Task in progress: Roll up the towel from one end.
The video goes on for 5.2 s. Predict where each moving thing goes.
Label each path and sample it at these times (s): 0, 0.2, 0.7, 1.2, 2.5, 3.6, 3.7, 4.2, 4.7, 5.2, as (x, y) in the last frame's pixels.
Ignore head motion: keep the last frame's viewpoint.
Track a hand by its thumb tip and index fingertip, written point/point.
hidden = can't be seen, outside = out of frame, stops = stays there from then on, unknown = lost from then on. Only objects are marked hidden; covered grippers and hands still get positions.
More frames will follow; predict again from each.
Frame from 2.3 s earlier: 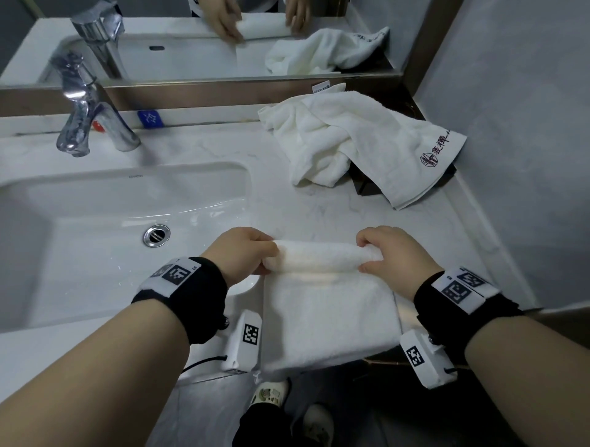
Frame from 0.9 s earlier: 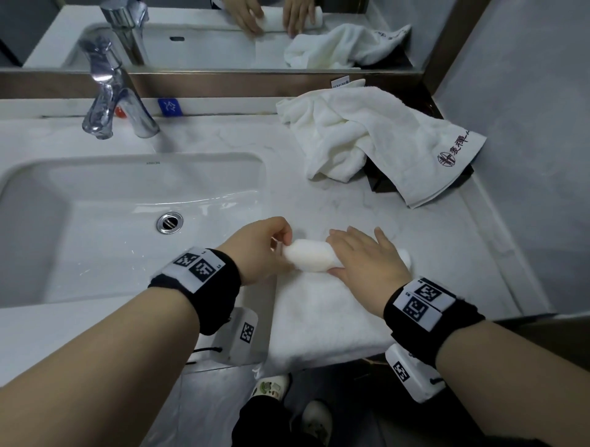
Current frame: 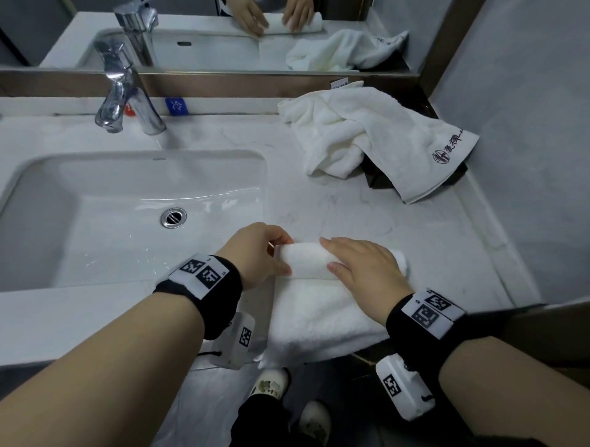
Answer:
white hand towel with red logo: (330, 293) (329, 293) (334, 296) (340, 297) (342, 304) (336, 301) stops
left hand: (291, 271)/(292, 250) (288, 271)/(297, 253) (286, 286)/(292, 260) (309, 283)/(293, 298) (299, 265)/(307, 263) (281, 245)/(279, 250) (291, 250)/(281, 259) (288, 267)/(276, 279) (281, 250)/(281, 265) (305, 271)/(286, 283)
right hand: (330, 260)/(323, 236) (325, 264)/(327, 238) (330, 271)/(333, 256) (342, 268)/(345, 251) (345, 281)/(344, 263) (334, 269)/(331, 250) (334, 269)/(331, 250) (333, 270)/(330, 251) (336, 268)/(335, 245) (335, 268)/(334, 244)

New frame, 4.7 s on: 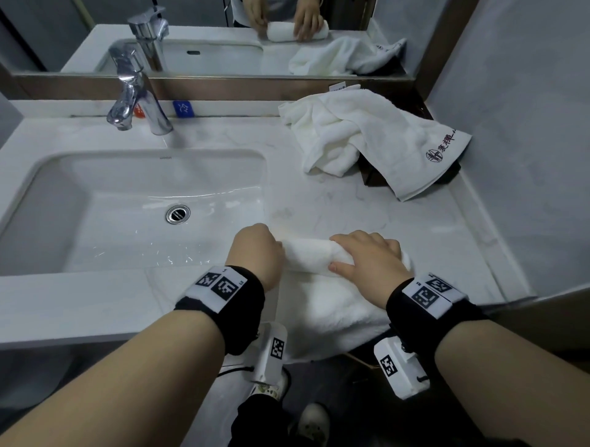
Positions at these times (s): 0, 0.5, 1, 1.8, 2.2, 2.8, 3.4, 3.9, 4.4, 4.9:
white hand towel with red logo: (330, 289) (329, 289) (334, 289) (343, 289) (347, 291) (340, 280) (332, 266) (332, 258) (334, 260) (337, 267)
left hand: (275, 240)/(275, 254) (298, 260)/(278, 268) (283, 242)/(279, 253) (292, 227)/(285, 233) (306, 244)/(301, 250) (298, 262)/(290, 244) (294, 225)/(292, 212) (292, 210)/(290, 199) (288, 222)/(294, 207) (289, 233)/(293, 211)
right hand: (329, 259)/(329, 238) (328, 259)/(328, 237) (331, 262)/(333, 235) (360, 255)/(362, 238) (362, 266)/(362, 246) (357, 253)/(369, 227) (358, 236)/(364, 210) (365, 221)/(384, 190) (376, 204)/(385, 201) (376, 227)/(385, 218)

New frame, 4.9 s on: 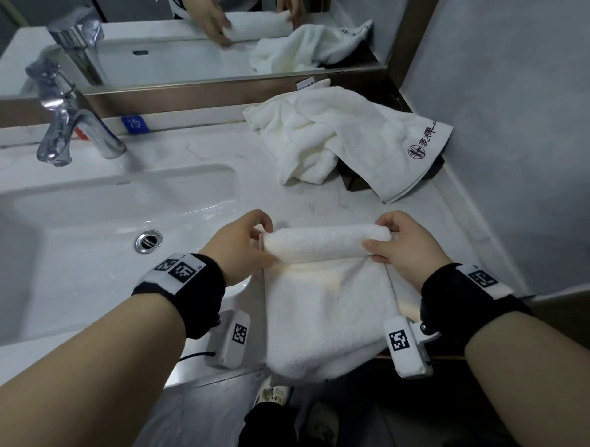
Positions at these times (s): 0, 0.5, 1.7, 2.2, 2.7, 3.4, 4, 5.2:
white hand towel with red logo: (328, 291) (329, 298) (332, 308) (333, 314) (338, 317) (331, 316) (326, 305) (324, 285)
left hand: (272, 260)/(273, 236) (265, 259)/(276, 244) (277, 275)/(277, 258) (283, 295)/(282, 273) (323, 309)/(318, 291) (310, 282)/(312, 256) (285, 275)/(294, 253) (289, 241)/(305, 204)
right hand: (365, 241)/(373, 229) (365, 260)/(378, 244) (368, 266)/(371, 240) (374, 289)/(381, 264) (380, 297)/(388, 277) (349, 277)/(351, 262) (349, 292)/(355, 255) (338, 226)/(342, 200)

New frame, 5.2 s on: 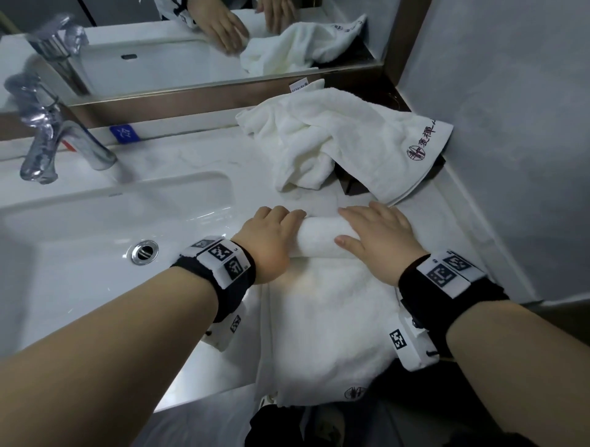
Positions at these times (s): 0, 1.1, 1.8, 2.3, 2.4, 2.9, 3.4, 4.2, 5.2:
white hand towel with red logo: (324, 295) (322, 304) (322, 303) (317, 301) (314, 300) (306, 300) (313, 292) (309, 289) (303, 287)
left hand: (287, 251)/(302, 212) (279, 301)/(262, 315) (256, 297)/(256, 300) (263, 326)/(262, 331) (253, 305)/(251, 313) (245, 290)/(231, 287) (282, 249)/(269, 269) (270, 246)/(268, 241) (286, 191)/(279, 211)
right hand: (337, 234)/(340, 206) (332, 252)/(325, 222) (333, 251)/(328, 220) (332, 247)/(329, 219) (333, 246)/(330, 218) (334, 244)/(332, 215) (333, 245)/(332, 215) (333, 234)/(331, 208) (333, 236)/(331, 207)

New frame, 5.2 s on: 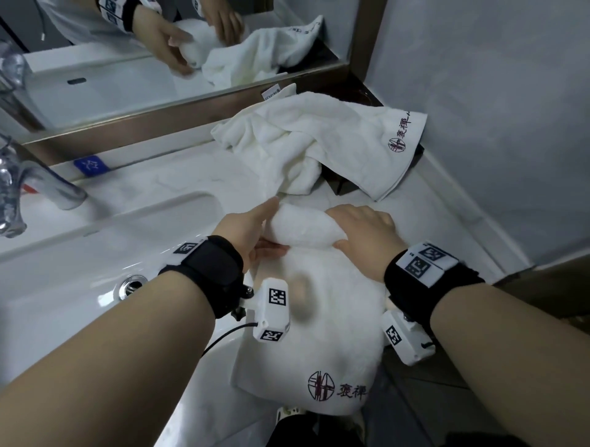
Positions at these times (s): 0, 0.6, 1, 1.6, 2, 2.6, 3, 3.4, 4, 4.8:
white hand towel with red logo: (313, 295) (312, 299) (329, 286) (324, 287) (331, 282) (331, 255) (330, 256) (331, 259) (340, 268) (349, 288)
left hand: (281, 202)/(276, 223) (284, 214)/(270, 223) (287, 240)/(281, 218) (282, 239)/(284, 216) (333, 256)/(319, 229) (313, 227)/(310, 201) (317, 239)/(320, 201) (338, 238)/(334, 205) (355, 267)/(352, 217) (360, 313)/(369, 260)
right hand: (333, 238)/(326, 210) (347, 258)/(328, 222) (373, 242)/(340, 220) (359, 242)/(359, 212) (355, 248)/(350, 219) (346, 270)/(361, 235) (343, 275)/(361, 239) (344, 281)/(362, 244) (351, 305)/(370, 263) (411, 249)/(412, 224)

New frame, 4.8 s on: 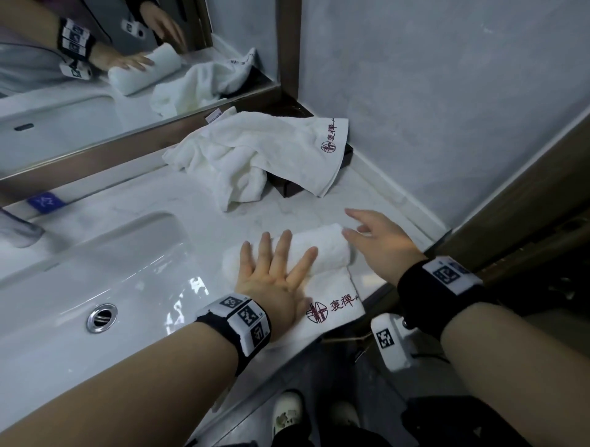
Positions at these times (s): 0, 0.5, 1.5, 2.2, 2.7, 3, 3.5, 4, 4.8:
white hand towel with red logo: (300, 272) (296, 277) (299, 249) (298, 252) (300, 258) (292, 261) (298, 254) (297, 251) (302, 248)
left hand: (313, 293)/(312, 244) (291, 277)/(303, 234) (259, 243)/(277, 221) (266, 265)/(288, 216) (261, 282)/(288, 229) (271, 259)/(284, 229) (276, 270)/(282, 239) (269, 266)/(281, 234) (285, 256)/(293, 230)
right hand: (345, 228)/(344, 209) (316, 248)/(312, 232) (328, 252)/(322, 216) (312, 259)/(312, 219) (309, 262)/(313, 245) (309, 275)/(316, 245) (310, 270)/(315, 237) (296, 249)/(310, 235) (302, 264)/(317, 231)

